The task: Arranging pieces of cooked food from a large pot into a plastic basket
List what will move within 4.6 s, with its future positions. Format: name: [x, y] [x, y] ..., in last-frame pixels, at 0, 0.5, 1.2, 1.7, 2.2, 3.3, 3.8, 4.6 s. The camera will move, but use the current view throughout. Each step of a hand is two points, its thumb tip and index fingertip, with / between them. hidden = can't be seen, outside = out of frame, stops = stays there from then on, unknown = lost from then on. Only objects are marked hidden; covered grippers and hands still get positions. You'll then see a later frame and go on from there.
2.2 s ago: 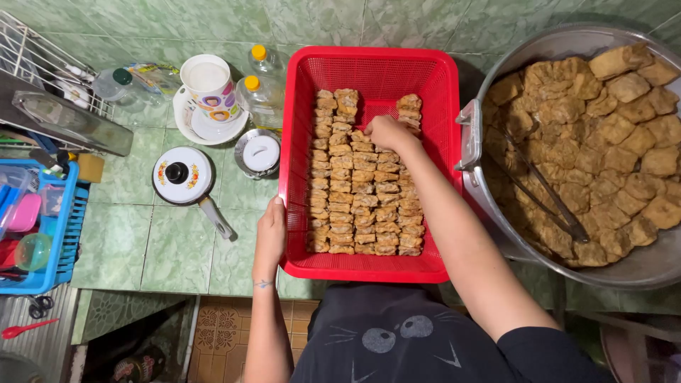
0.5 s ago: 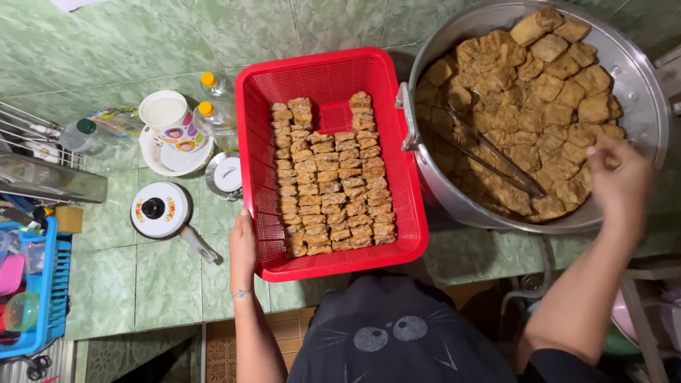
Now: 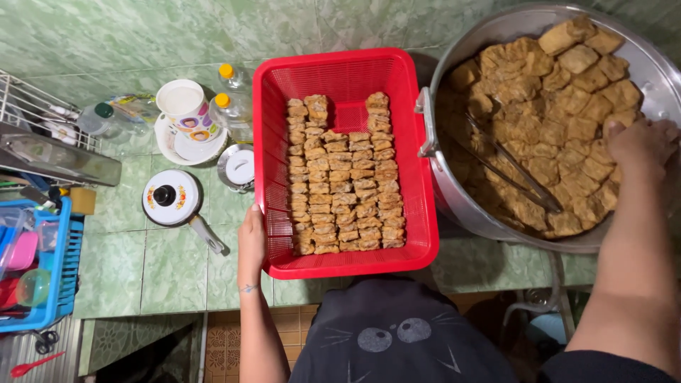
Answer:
fried stuffed tofu piece: hidden hidden [459, 146] [413, 162] [410, 163] [381, 169] [358, 132] [339, 124]
right hand: [614, 120]/[644, 125] [603, 124]/[630, 118] [453, 156]/[475, 136] [404, 171]/[417, 154] [401, 172]/[417, 156] [377, 182]/[379, 171] [354, 150]/[365, 118] [343, 133]/[341, 121]

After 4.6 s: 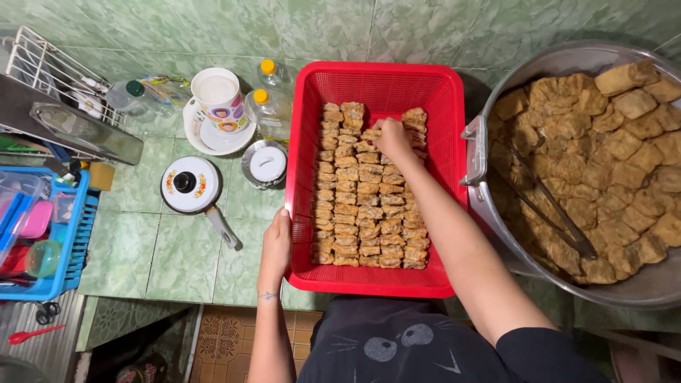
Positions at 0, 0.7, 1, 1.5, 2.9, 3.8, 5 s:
fried stuffed tofu piece: [370, 135] [370, 138] [369, 137] [367, 140] [385, 145] stops
left hand: [284, 210]/[294, 203] [284, 212]/[294, 204] [283, 211]/[293, 204] [283, 212]/[294, 204] [286, 211]/[299, 221] [290, 213]/[300, 213] [289, 213]/[301, 220]
right hand: [373, 145]/[373, 132] [375, 138]/[362, 132] [375, 141]/[368, 135] [360, 150]/[365, 136] [656, 177]/[663, 165] [616, 165]/[649, 191] [636, 180]/[644, 170]

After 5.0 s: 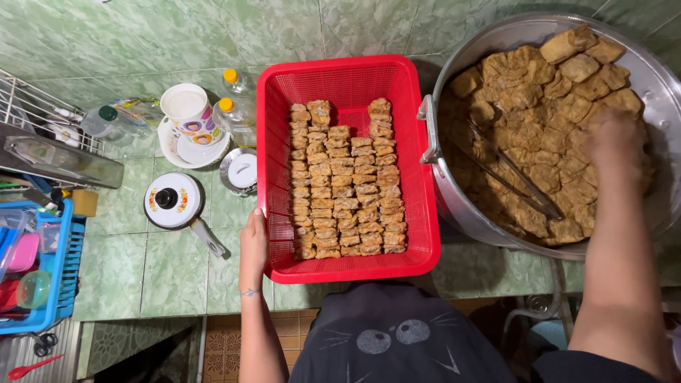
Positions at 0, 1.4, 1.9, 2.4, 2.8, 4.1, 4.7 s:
fried stuffed tofu piece: hidden [444, 155] [434, 158] [428, 160] [420, 159] [368, 100] [362, 123]
left hand: [256, 210]/[272, 216] [257, 211]/[266, 206] [257, 211]/[266, 206] [257, 210]/[268, 206] [257, 212]/[267, 209] [255, 209]/[266, 203] [251, 211]/[264, 203]
right hand: [587, 139]/[593, 128] [437, 167]/[460, 148] [426, 171]/[450, 156] [422, 170]/[443, 158] [413, 171]/[432, 155] [355, 110]/[366, 86] [363, 131]/[357, 122]

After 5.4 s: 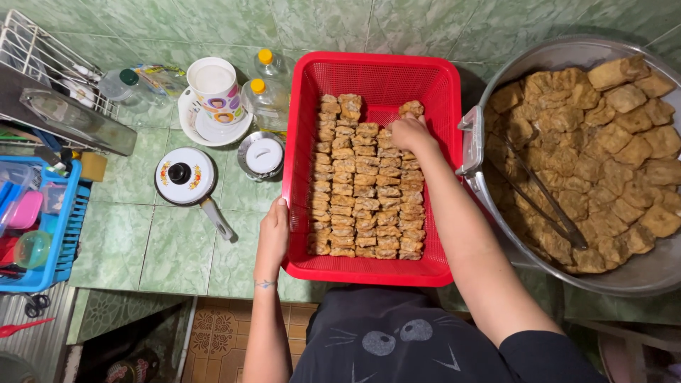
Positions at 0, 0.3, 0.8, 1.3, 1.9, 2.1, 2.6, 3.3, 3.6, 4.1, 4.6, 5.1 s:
fried stuffed tofu piece: hidden hidden hidden hidden hidden hidden [638, 156] [635, 161] [657, 154] [517, 189] [464, 181] [464, 177]
left hand: [280, 200]/[290, 195] [281, 201]/[291, 195] [281, 201]/[289, 195] [283, 200]/[295, 206] [283, 201]/[295, 214] [284, 202]/[293, 220] [285, 203]/[295, 219] [286, 203]/[292, 201] [285, 203]/[296, 216] [285, 202]/[291, 199] stops
right hand: [398, 136]/[387, 133] [398, 127]/[385, 119] [439, 138]/[421, 122] [646, 210]/[647, 193] [671, 191]/[669, 179] [680, 159]/outside [616, 165]/[648, 145] [607, 165]/[641, 158] [635, 161]/[653, 144] [493, 204]/[520, 178] [463, 195]/[474, 167] [459, 189]/[475, 163]

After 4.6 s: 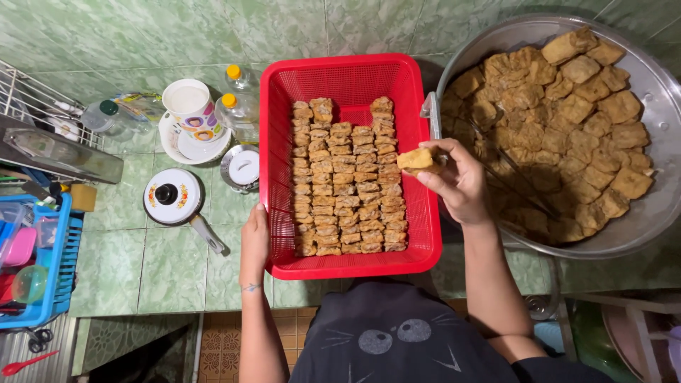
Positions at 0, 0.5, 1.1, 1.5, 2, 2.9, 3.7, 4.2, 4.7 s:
fried stuffed tofu piece: [418, 161] [417, 156] [419, 159] [421, 160] [420, 157] [354, 108] [340, 124] stops
left hand: [259, 207]/[268, 205] [260, 207]/[269, 205] [260, 207]/[269, 205] [261, 206]/[270, 205] [261, 207]/[270, 205] [258, 204]/[268, 200] [258, 205]/[270, 201] [260, 205]/[270, 201] [260, 205]/[271, 223]
right hand: [418, 174]/[427, 146] [414, 168]/[424, 142] [415, 166]/[431, 157] [418, 163]/[428, 171] [416, 159]/[426, 169] [361, 112]/[357, 103] [350, 130]/[340, 125] [351, 114]/[339, 97] [499, 135]/[489, 125]

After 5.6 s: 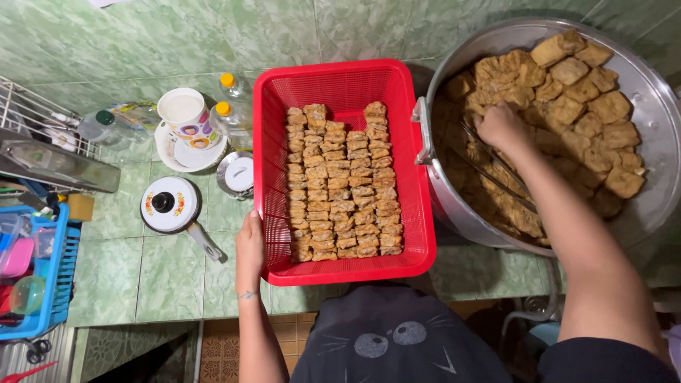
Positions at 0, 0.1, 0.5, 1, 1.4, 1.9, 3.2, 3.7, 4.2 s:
fried stuffed tofu piece: [475, 115] [472, 114] [484, 94] [416, 161] [404, 166] [396, 164] [339, 104] [334, 115] [333, 115]
right hand: [475, 115]/[485, 114] [472, 116]/[487, 107] [486, 103]/[496, 78] [418, 170]/[425, 145] [397, 175]/[417, 160] [388, 174]/[408, 158] [343, 115]/[343, 99] [341, 123]/[336, 112] [343, 116]/[336, 104]

